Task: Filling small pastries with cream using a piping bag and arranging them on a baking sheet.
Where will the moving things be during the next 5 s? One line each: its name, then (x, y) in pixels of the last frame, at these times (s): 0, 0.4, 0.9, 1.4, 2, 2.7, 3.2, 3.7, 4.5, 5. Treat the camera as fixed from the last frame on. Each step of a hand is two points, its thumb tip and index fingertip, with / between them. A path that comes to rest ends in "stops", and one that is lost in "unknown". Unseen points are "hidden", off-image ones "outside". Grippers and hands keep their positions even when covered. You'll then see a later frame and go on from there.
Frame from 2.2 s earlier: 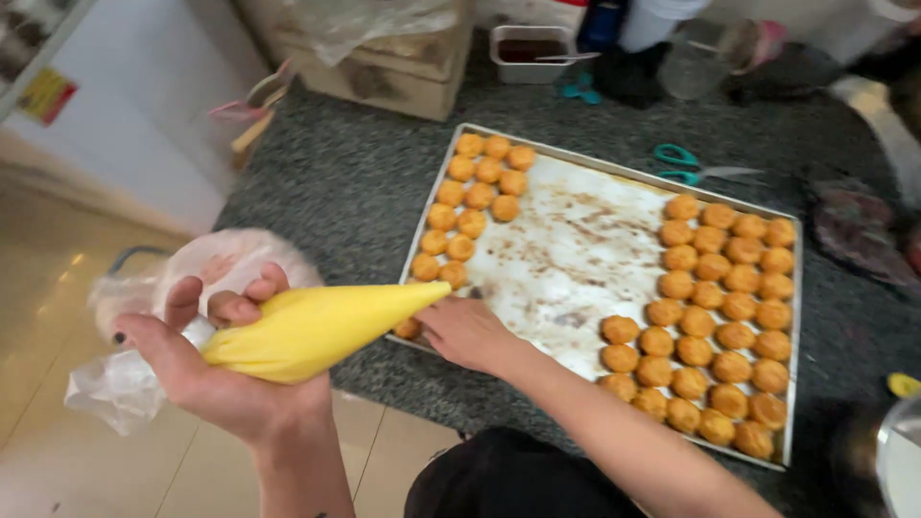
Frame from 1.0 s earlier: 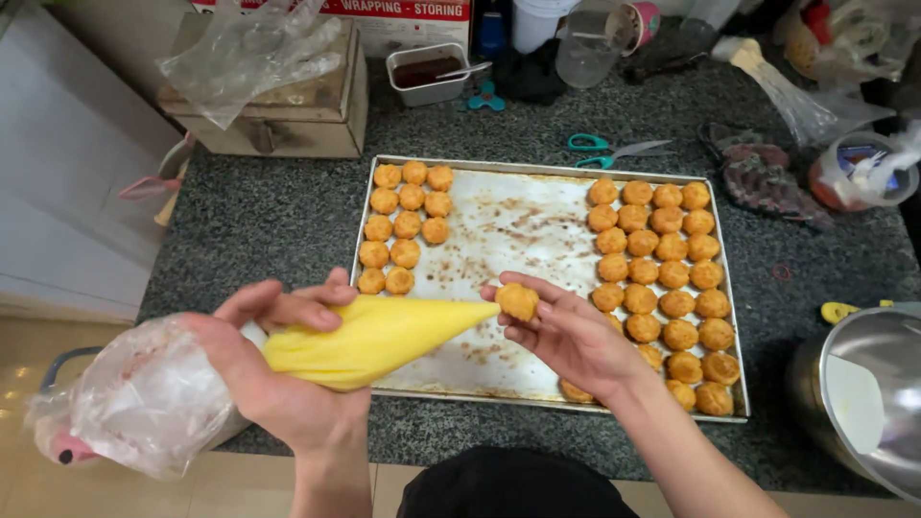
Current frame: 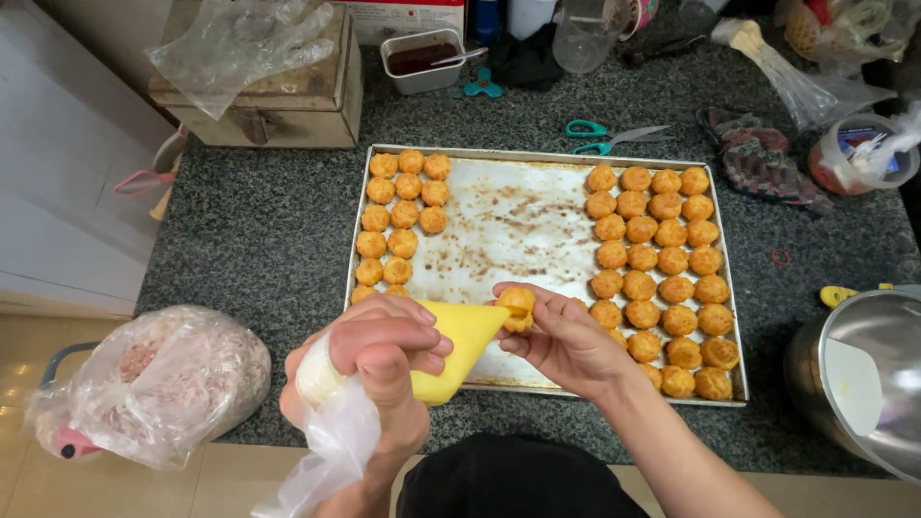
yellow cream piping bag: (446, 345) (449, 347) (364, 329) (319, 336) (222, 402) (332, 344) (375, 339) (432, 358) (452, 363) (363, 343)
small golden cream puff: (515, 307) (515, 307) (590, 257) (562, 285) stops
small golden cream puff: hidden hidden hidden hidden hidden (514, 282) (524, 295) (515, 310) (513, 310) (585, 229)
left hand: (381, 353)/(429, 345) (374, 351)/(427, 341) (185, 323)/(265, 286) (114, 346)/(202, 302) outside/(86, 400) (128, 343)/(220, 309) (190, 345)/(275, 300) (336, 400)/(410, 360) (389, 409)/(436, 378) (194, 368)/(275, 311)
right hand: (532, 309)/(498, 292) (533, 309)/(497, 292) (579, 260)/(592, 246) (564, 274)/(577, 248) (379, 347)/(390, 317) (528, 299)/(500, 251) (543, 305)/(500, 270) (537, 315)/(500, 291) (536, 316)/(499, 292) (574, 236)/(587, 215)

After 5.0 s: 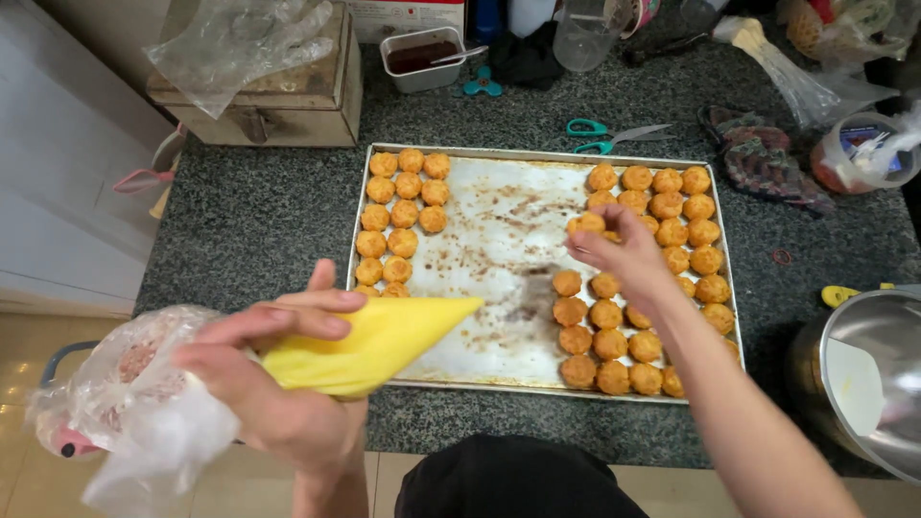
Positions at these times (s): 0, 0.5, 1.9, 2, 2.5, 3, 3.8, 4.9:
yellow cream piping bag: (363, 342) (327, 341) (358, 327) (377, 328) (434, 351) (460, 355) (387, 340) (219, 385)
small golden cream puff: (586, 227) (576, 254) stops
small golden cream puff: (394, 292) (394, 292) (509, 284) (519, 288) (513, 314) (514, 316) (569, 238) (573, 230)
left hand: (192, 368)/(274, 311) (137, 369)/(229, 315) (176, 329)/(266, 300) (193, 334)/(290, 299) (325, 380)/(409, 347) (424, 376)/(451, 366) (233, 343)/(297, 286) outside/(75, 381)
right hand: (575, 234)/(588, 213) (567, 251)/(592, 222) (529, 296)/(490, 263) (539, 296)/(495, 279) (531, 321)/(489, 305) (538, 318)/(488, 305) (549, 250)/(568, 221) (363, 349)/(372, 326)

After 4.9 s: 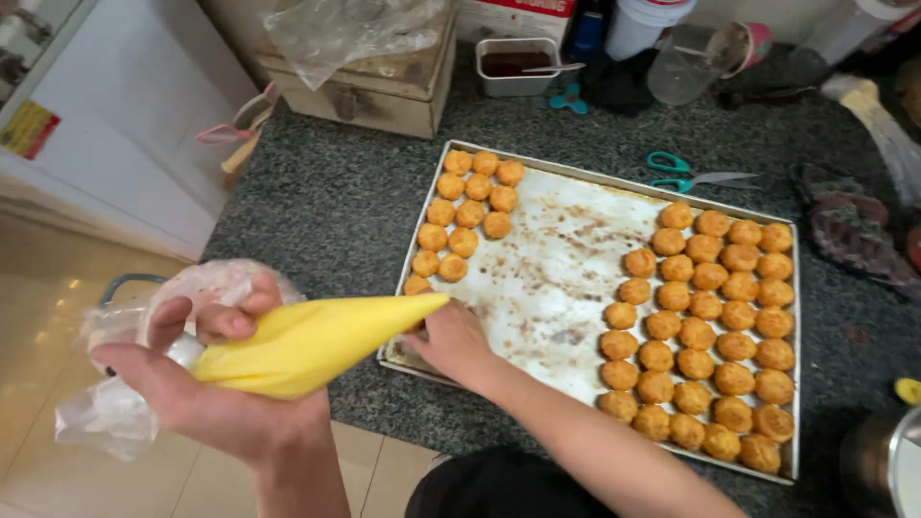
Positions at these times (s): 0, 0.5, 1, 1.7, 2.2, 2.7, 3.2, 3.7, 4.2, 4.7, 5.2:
yellow cream piping bag: (302, 345) (295, 350) (433, 327) (519, 371) (562, 377) (557, 380) (435, 305) (394, 275) (300, 315) (347, 314) (481, 317)
small golden cream puff: hidden (451, 303) (571, 301) (575, 334) (566, 334) (568, 339) (648, 235) (644, 235) stops
small golden cream puff: (452, 268) (452, 268) (452, 268) (452, 268) (452, 268) (452, 268) (452, 268) (452, 268) (452, 266) (535, 266) (592, 306)
left hand: (99, 360)/(183, 314) (98, 369)/(177, 319) (263, 308)/(337, 252) (395, 386)/(477, 321) (518, 397)/(546, 354) (504, 403)/(530, 321) (274, 301)/(327, 221) (220, 271)/(299, 234) (99, 327)/(171, 245) (159, 311)/(230, 246) (318, 304)/(399, 235)
right hand: (406, 337)/(418, 316) (451, 318)/(447, 290) (583, 315)/(554, 276) (587, 345)/(550, 304) (586, 342)/(545, 314) (585, 348)/(547, 317) (633, 239)/(657, 220) (599, 235)/(631, 202) (448, 282)/(462, 255) (540, 282)/(529, 249) (604, 318)/(564, 292)

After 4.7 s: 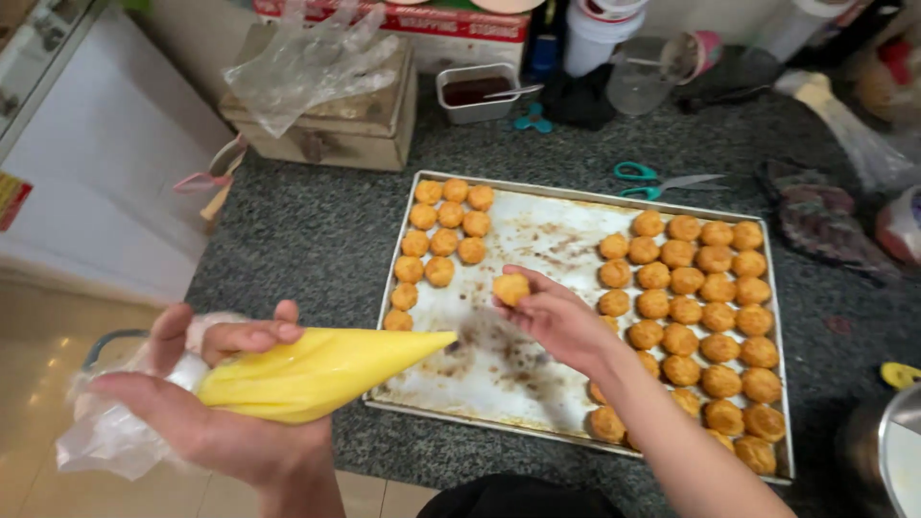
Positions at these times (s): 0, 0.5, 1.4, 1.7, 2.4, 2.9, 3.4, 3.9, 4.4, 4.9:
yellow cream piping bag: (309, 371) (435, 368) (529, 397) (523, 400) (465, 363) (411, 312) (261, 339) (216, 419) (345, 367) (423, 394)
small golden cream puff: (511, 289) (567, 330) (551, 340) (551, 345) (587, 290) (623, 210) (618, 222) stops
small golden cream puff: (399, 321) (399, 321) (399, 321) (399, 321) (399, 321) (399, 321) (399, 321) (406, 313) (527, 311) (542, 334)
left hand: (107, 400)/(184, 317) (262, 380)/(344, 295) (503, 447)/(521, 390) (483, 439)/(509, 390) (345, 383)/(390, 308) (290, 330)/(321, 267) (78, 397)/(154, 331) outside/(91, 431) (165, 387)/(241, 337) (242, 439)/(323, 365)
right hand: (519, 304)/(506, 271) (579, 340)/(540, 315) (568, 349)/(528, 321) (566, 350)/(524, 318) (572, 306)/(570, 277) (612, 218)/(624, 205) (448, 305)/(451, 300) (404, 327)/(411, 296) (541, 316)/(512, 285) (556, 332)/(517, 309)

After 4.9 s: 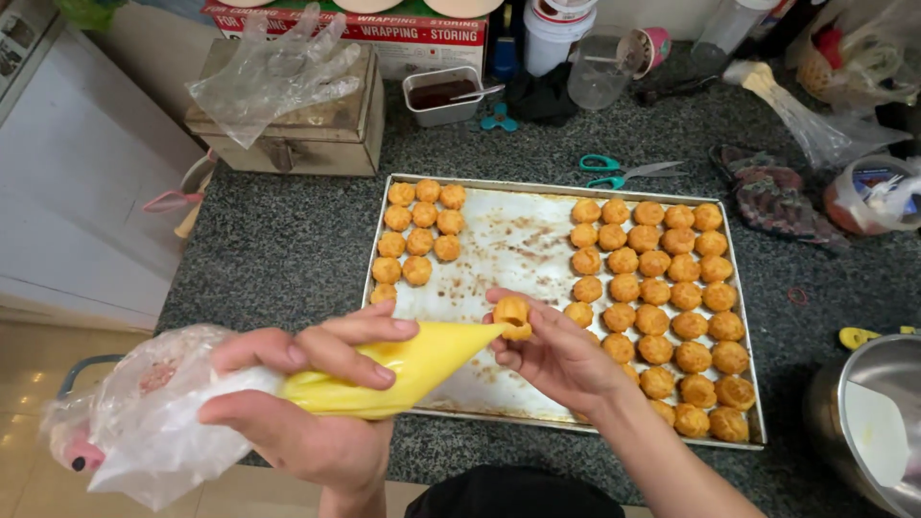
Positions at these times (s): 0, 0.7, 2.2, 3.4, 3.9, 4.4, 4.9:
yellow cream piping bag: (391, 370) (454, 371) (356, 357) (340, 322) (425, 360) (458, 361) (463, 361)
small golden cream puff: (512, 317) (508, 330) (547, 362) stops
small golden cream puff: (448, 248) (448, 248) (448, 248) (510, 277) (518, 326) stops
left hand: (210, 420)/(290, 349) (396, 424)/(438, 410) (201, 389)/(257, 330) (170, 350)/(240, 293) (297, 403)/(348, 340) (409, 405)/(425, 382) (398, 402)/(411, 361)
right hand: (528, 315)/(491, 297) (529, 327)/(487, 314) (528, 374)/(534, 336) (521, 285)/(499, 255) (536, 328)/(499, 314) stops

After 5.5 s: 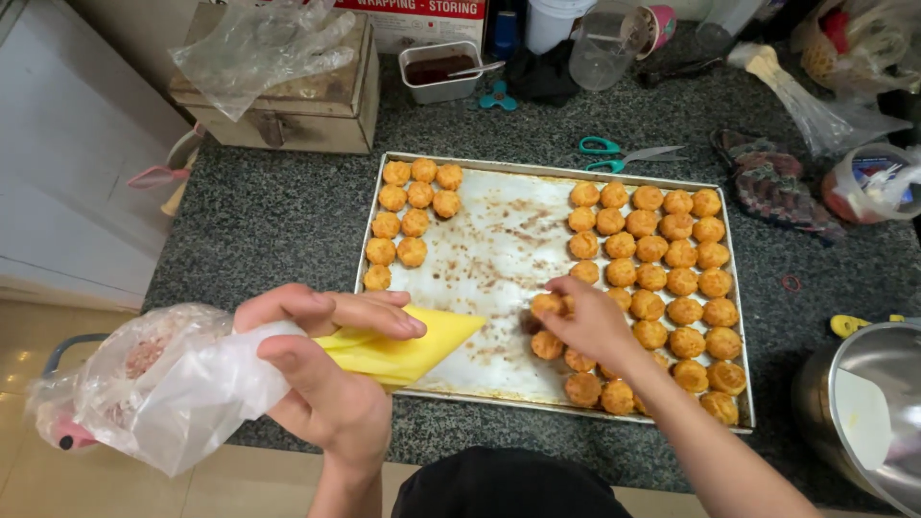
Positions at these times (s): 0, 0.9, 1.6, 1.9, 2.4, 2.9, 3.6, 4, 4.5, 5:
yellow cream piping bag: (397, 347) (208, 350) (293, 333) (376, 343) (460, 363) (464, 360) (417, 349) (405, 343) (333, 333) (274, 312)
small golden cream puff: (377, 278) (367, 272) (476, 267) (511, 298) (518, 321) (513, 324) (547, 279) (547, 277) (537, 286) hidden
left hand: (266, 353)/(311, 310) outside/(65, 360) (108, 376)/(174, 310) (209, 385)/(276, 315) (401, 443)/(436, 383) (431, 415)/(431, 379) (308, 381)/(336, 326) (294, 373)/(322, 325) (193, 379)/(243, 320) (120, 380)/(159, 311)
right hand: (534, 309)/(542, 289) (373, 298)/(385, 269) (503, 286)/(477, 257) (527, 307)/(491, 283) (538, 327)/(496, 308) (531, 327)/(489, 309) (540, 295)/(548, 270) (544, 278)/(547, 268) (537, 273)/(543, 280) (429, 266)/(441, 245)

